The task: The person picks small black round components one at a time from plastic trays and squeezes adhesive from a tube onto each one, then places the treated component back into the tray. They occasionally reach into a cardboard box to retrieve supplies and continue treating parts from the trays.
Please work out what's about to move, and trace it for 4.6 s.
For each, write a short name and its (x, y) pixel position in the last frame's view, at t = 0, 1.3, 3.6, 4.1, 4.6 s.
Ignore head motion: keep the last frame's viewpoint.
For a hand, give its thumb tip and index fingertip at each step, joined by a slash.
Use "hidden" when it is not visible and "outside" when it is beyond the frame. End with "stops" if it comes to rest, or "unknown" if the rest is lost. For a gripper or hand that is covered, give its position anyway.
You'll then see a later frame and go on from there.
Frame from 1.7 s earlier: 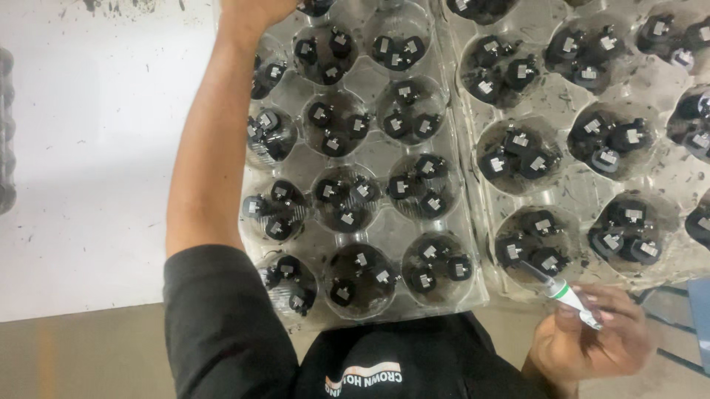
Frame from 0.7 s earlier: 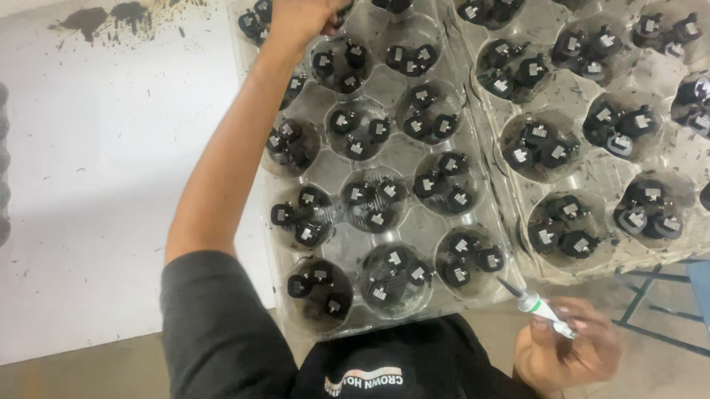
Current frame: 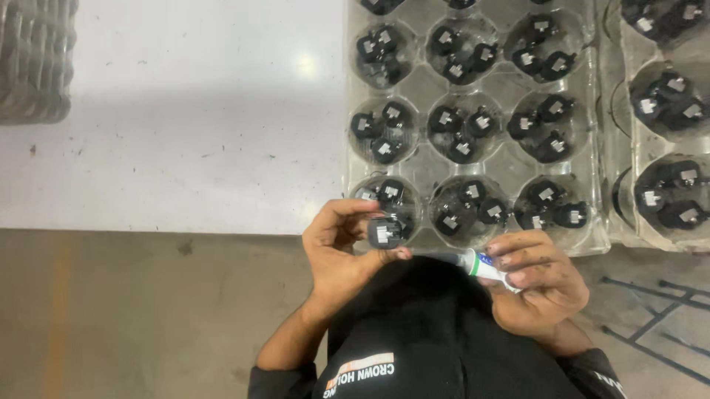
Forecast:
white and green adhesive tube: (480, 265) (468, 285) (561, 260) (565, 253) (546, 273)
small black round component: (386, 232) (412, 253) hidden hidden hidden
left hand: (404, 246)/(377, 206) (417, 267)/(412, 229) unknown
right hand: (481, 270)/(515, 273) (472, 313)/(491, 306) (564, 270)/(588, 283) (570, 260)/(598, 272) (548, 279)/(607, 287)

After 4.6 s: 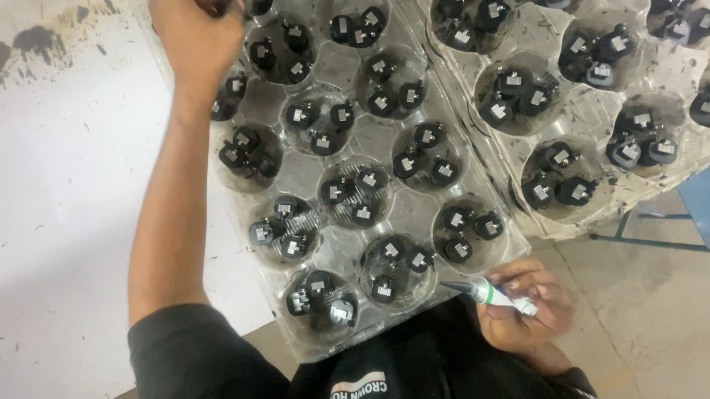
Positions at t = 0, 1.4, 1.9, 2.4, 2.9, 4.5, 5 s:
white and green adhesive tube: (488, 294) (425, 350) (430, 352) (436, 344) (431, 339) (541, 268) (525, 268)
small black round component: (216, 6) (366, 338) (370, 335) (377, 338) (386, 337) hidden hidden
left hand: (240, 19)/(231, 10) (375, 347)/(356, 316) (380, 346)/(360, 312) (385, 354)/(370, 310) (382, 364)/(384, 311) unknown
right hand: (493, 299)/(543, 288) (428, 357)/(443, 361) (438, 369)/(453, 362) (434, 348)/(453, 352) (434, 346)/(455, 349) (536, 272)/(564, 278) (526, 273)/(557, 279)

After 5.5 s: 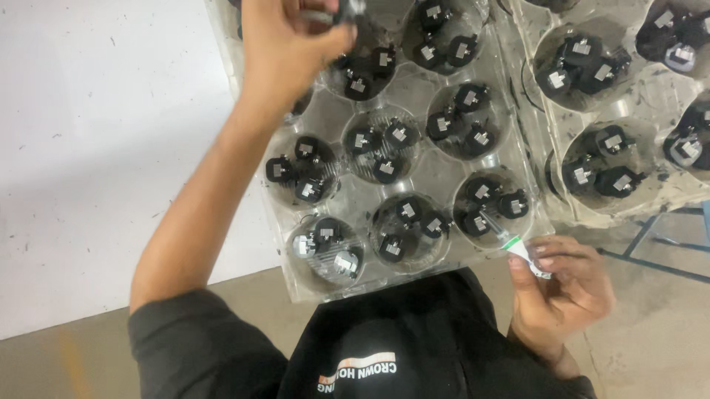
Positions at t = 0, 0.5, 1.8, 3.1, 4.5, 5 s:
white and green adhesive tube: (517, 247) (434, 296) (423, 316) (429, 309) (670, 231) (657, 219)
small black round component: (348, 10) (362, 278) (367, 284) (384, 292) hidden hidden
left hand: (349, 26)/outside (371, 286)/(357, 255) (372, 298)/(363, 260) (373, 309)/(388, 269) unknown
right hand: (511, 256)/(538, 272) (430, 311)/(462, 315) (421, 339)/(445, 340) (429, 323)/(449, 320) (672, 227)/(704, 243) (657, 210)/(686, 229)

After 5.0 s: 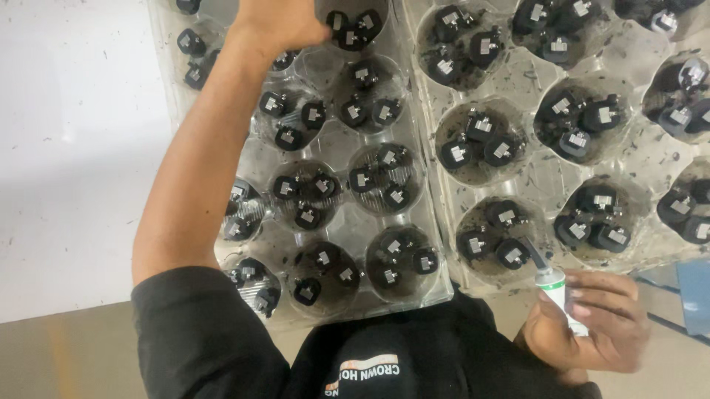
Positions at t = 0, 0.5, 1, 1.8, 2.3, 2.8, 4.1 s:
white and green adhesive tube: (555, 290) (513, 323) (358, 334) (324, 353) (325, 354) (323, 349) (324, 363)
small black round component: hidden (313, 3) (275, 328) (270, 327) (280, 321) (285, 314) (296, 340)
right hand: (553, 283)/(579, 304) (502, 319)/(547, 335) (362, 343)/(373, 349) (330, 367)/(336, 367) (325, 376)/(338, 367) (332, 361)/(335, 359) (325, 376)/(338, 378)

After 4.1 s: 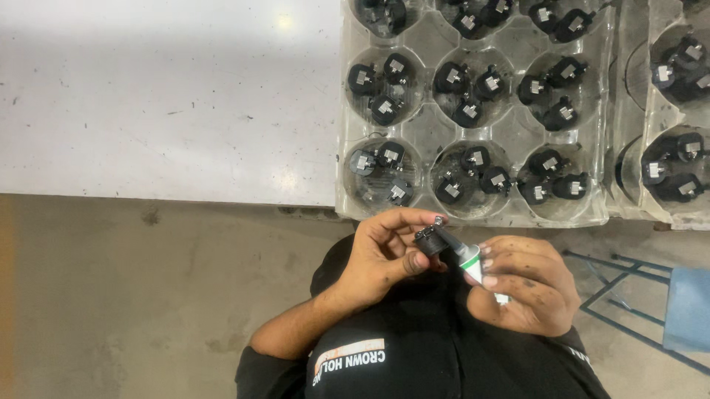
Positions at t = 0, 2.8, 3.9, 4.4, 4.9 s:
white and green adhesive tube: (472, 263) (587, 246) (475, 263) (480, 269) (483, 267)
right hand: (467, 278)/(493, 277) (565, 250)/(608, 259) (474, 269)/(496, 271) (477, 272)/(499, 276) (481, 270)/(511, 276)

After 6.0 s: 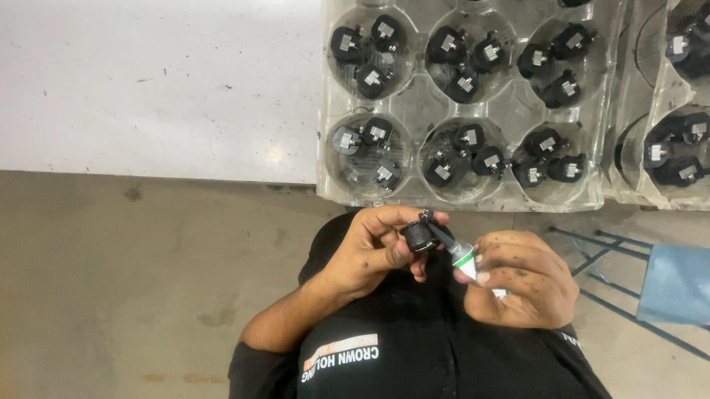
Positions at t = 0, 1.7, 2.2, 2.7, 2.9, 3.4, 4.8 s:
white and green adhesive tube: (466, 260) (687, 388) outside (689, 370) (661, 346) (622, 325) outside
right hand: (459, 264)/(488, 274) (679, 384)/outside outside (675, 368)/(705, 386) (651, 345)/(680, 357) (614, 329)/(637, 345) outside

